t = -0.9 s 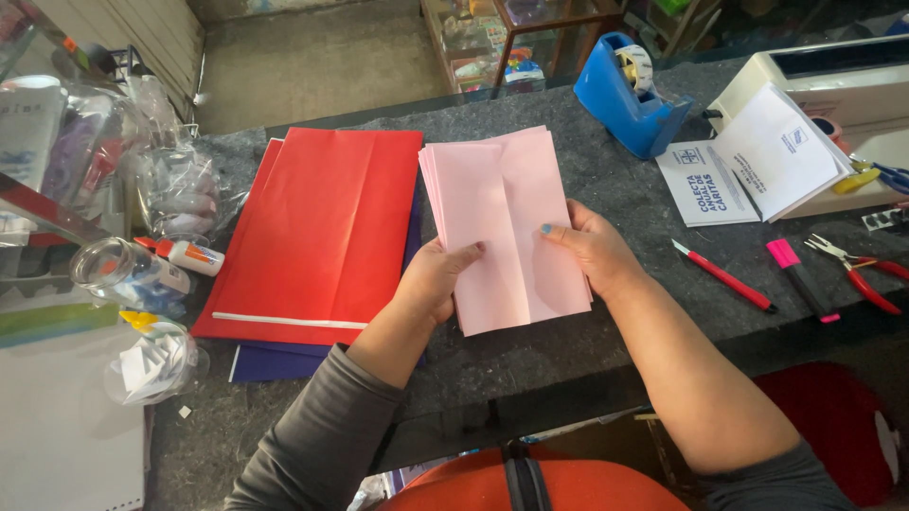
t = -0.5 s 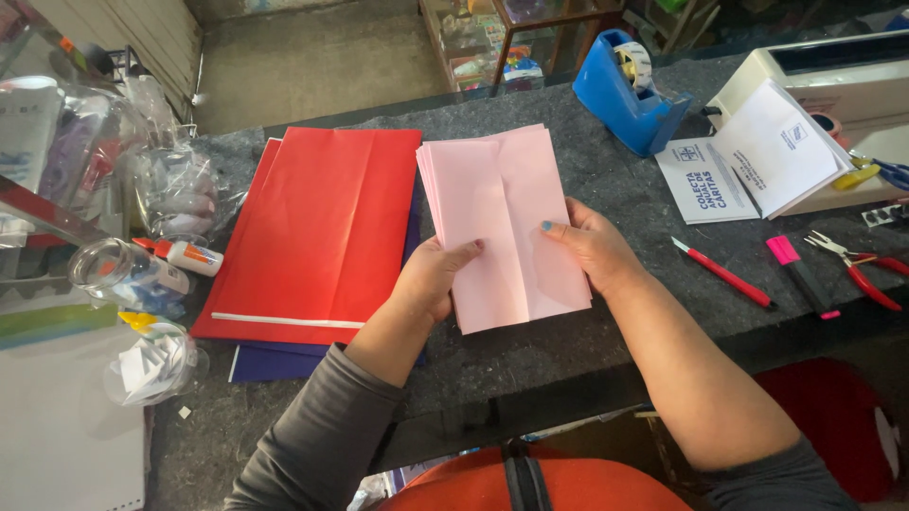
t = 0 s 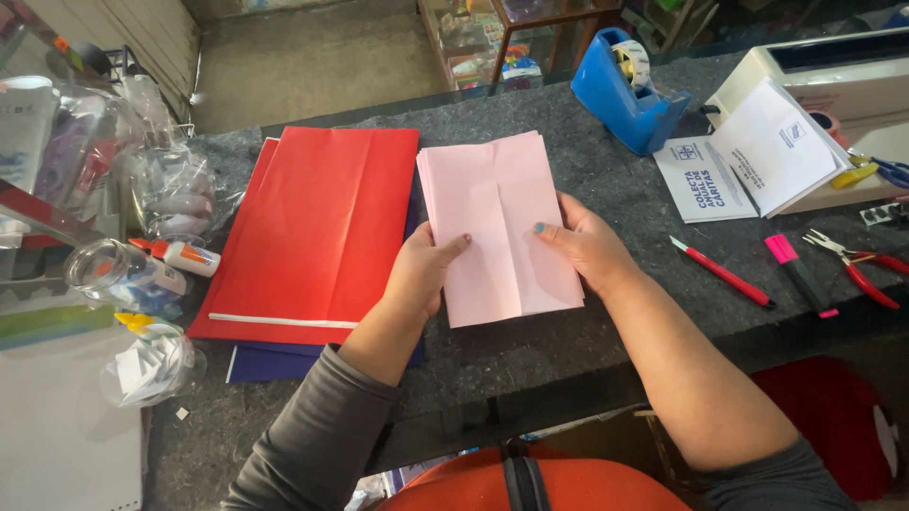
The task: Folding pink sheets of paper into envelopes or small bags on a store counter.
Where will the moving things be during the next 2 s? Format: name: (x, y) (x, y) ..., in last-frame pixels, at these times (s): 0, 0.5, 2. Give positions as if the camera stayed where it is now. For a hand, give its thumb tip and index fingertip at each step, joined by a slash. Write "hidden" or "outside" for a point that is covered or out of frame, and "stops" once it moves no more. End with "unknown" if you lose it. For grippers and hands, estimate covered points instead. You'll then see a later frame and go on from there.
left hand: (467, 235)/(465, 223) (456, 231)/(444, 216) (467, 242)/(428, 198)
right hand: (535, 227)/(533, 197) (532, 231)/(539, 181) (529, 231)/(541, 181)

